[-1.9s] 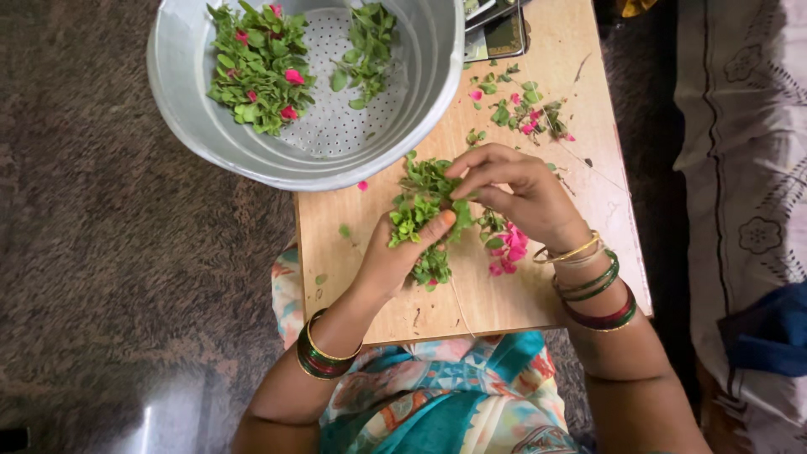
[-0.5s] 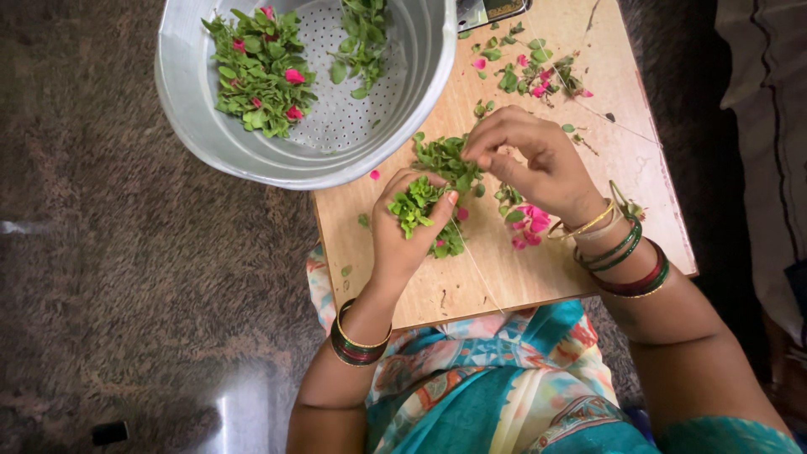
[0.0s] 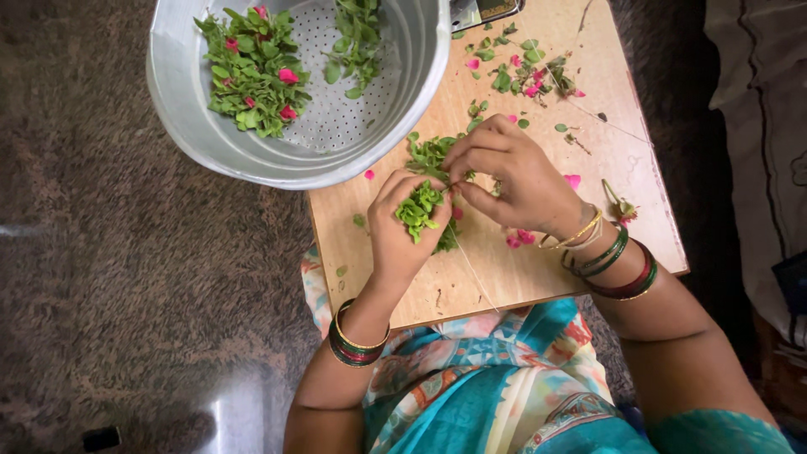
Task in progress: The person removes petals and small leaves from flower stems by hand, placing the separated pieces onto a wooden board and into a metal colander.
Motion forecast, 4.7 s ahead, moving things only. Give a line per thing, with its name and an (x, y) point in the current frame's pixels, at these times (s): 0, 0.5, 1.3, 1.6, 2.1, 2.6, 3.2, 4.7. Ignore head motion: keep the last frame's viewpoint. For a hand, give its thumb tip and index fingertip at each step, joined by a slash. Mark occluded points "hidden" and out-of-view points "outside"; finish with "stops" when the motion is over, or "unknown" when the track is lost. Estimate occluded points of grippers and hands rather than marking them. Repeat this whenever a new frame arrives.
right hand: (462, 188)/(459, 179) (520, 110)/(507, 92) (544, 90)/(539, 101) (518, 114)/(522, 99) (498, 119)/(490, 121) (468, 174)/(449, 156) (479, 168)/(470, 158) (457, 185)/(439, 173)

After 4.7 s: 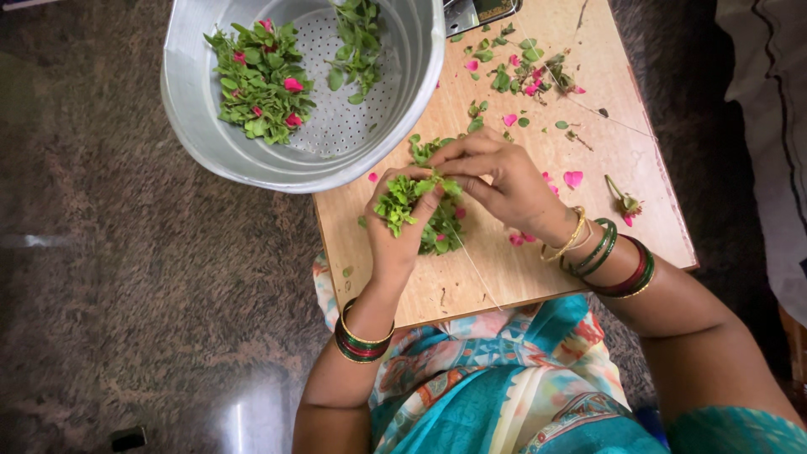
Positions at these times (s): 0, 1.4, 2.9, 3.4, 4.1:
right hand: (455, 184)/(436, 172) (467, 177)/(460, 172) (453, 180)/(447, 146) (450, 187)/(447, 166) (469, 192)/(445, 165)

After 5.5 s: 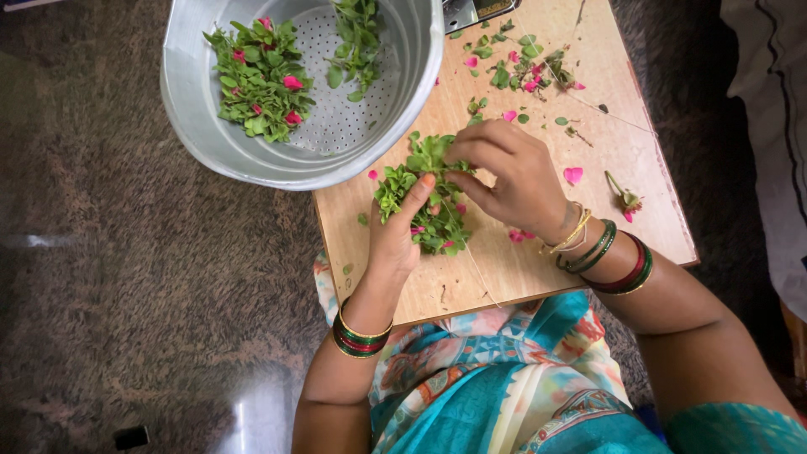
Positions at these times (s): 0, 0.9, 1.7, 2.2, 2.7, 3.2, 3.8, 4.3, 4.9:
right hand: (451, 176)/(454, 159) (449, 181)/(449, 172) (455, 175)/(447, 168) (456, 178)/(453, 167) (590, 55)/(587, 65) (482, 142)/(476, 127) (453, 178)/(448, 166) (450, 179)/(442, 170) (468, 151)/(459, 154)

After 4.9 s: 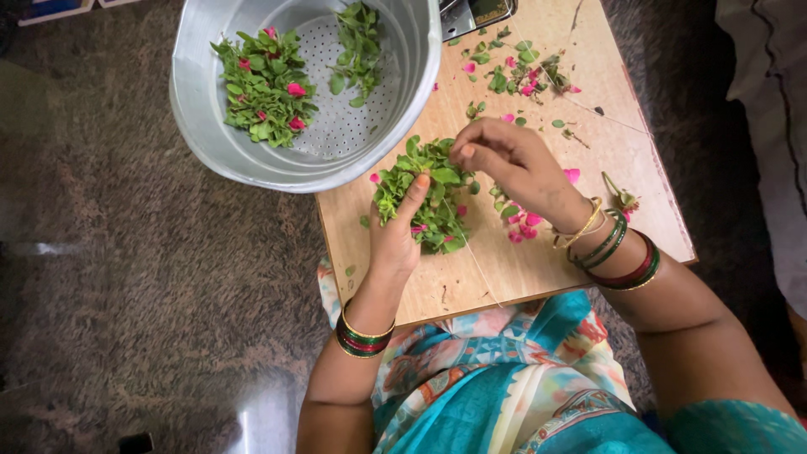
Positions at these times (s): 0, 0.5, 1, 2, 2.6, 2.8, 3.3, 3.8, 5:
right hand: (465, 152)/(456, 155) (453, 168)/(444, 162) (449, 184)/(447, 165) (454, 175)/(454, 167) (452, 218)/(421, 172) (459, 216)/(429, 169) (451, 168)/(441, 178) (478, 139)/(470, 149) (450, 179)/(446, 180)

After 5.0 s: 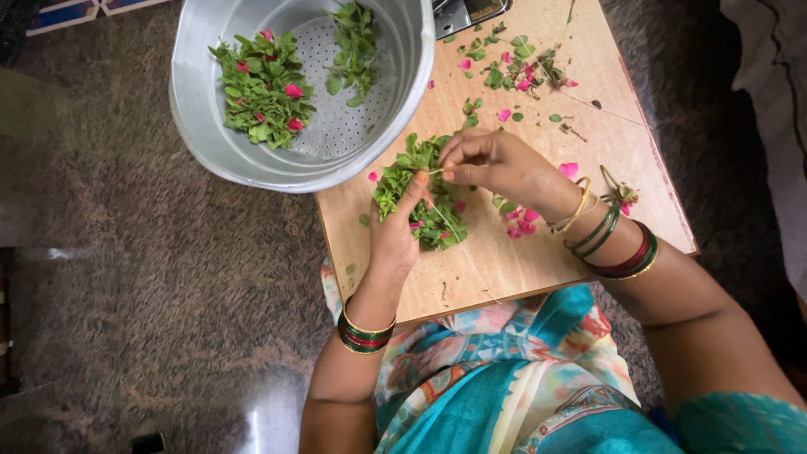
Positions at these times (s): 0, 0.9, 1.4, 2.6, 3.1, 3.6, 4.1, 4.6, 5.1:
thin white thread: (460, 242) (462, 244) (464, 243) (461, 243) (460, 243) (462, 243) (473, 244) (502, 240) (500, 237)
left hand: (421, 178)/(420, 174) (428, 178)/(424, 168) (430, 179)/(425, 165) (408, 175)/(406, 159) (411, 178)/(407, 162) (408, 179)/(408, 161) (411, 178)/(408, 163) (434, 184)/(433, 175) (423, 181)/(415, 178)
right hand: (449, 176)/(445, 177) (443, 174)/(442, 165) (446, 169)/(445, 158) (454, 186)/(415, 163) (438, 203)/(440, 176) (437, 202)/(443, 189) (450, 191)/(451, 186) (459, 156)/(468, 149) (456, 159)/(463, 153)

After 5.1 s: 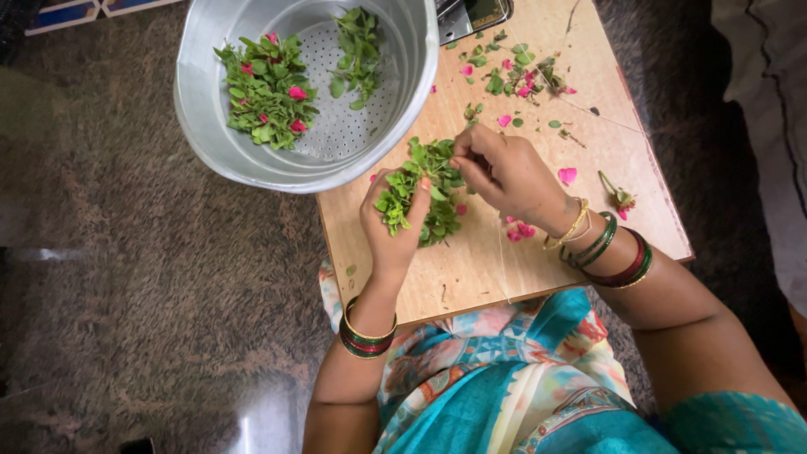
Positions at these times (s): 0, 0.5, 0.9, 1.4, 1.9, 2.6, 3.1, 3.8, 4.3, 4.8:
thin white thread: (499, 240) (494, 241) (505, 242) (518, 228) (518, 218) (482, 212) (480, 212) (507, 185) (494, 177) (504, 173)
left hand: (424, 183)/(416, 180) (415, 177)/(410, 166) (429, 189)/(434, 176) (410, 174)/(407, 156) (404, 178)/(411, 164) (432, 189)/(430, 171) (437, 191)/(439, 174) (417, 172)/(417, 153) (414, 179)/(407, 163) (419, 183)/(416, 167)
right hand: (457, 162)/(464, 156) (448, 193)/(454, 190) (452, 175)/(457, 165) (486, 179)/(469, 189) (465, 192)/(456, 201) (463, 188)/(417, 162) (460, 186)/(415, 157) (483, 124)/(444, 128) (472, 137)/(440, 138) (485, 137)/(454, 139)

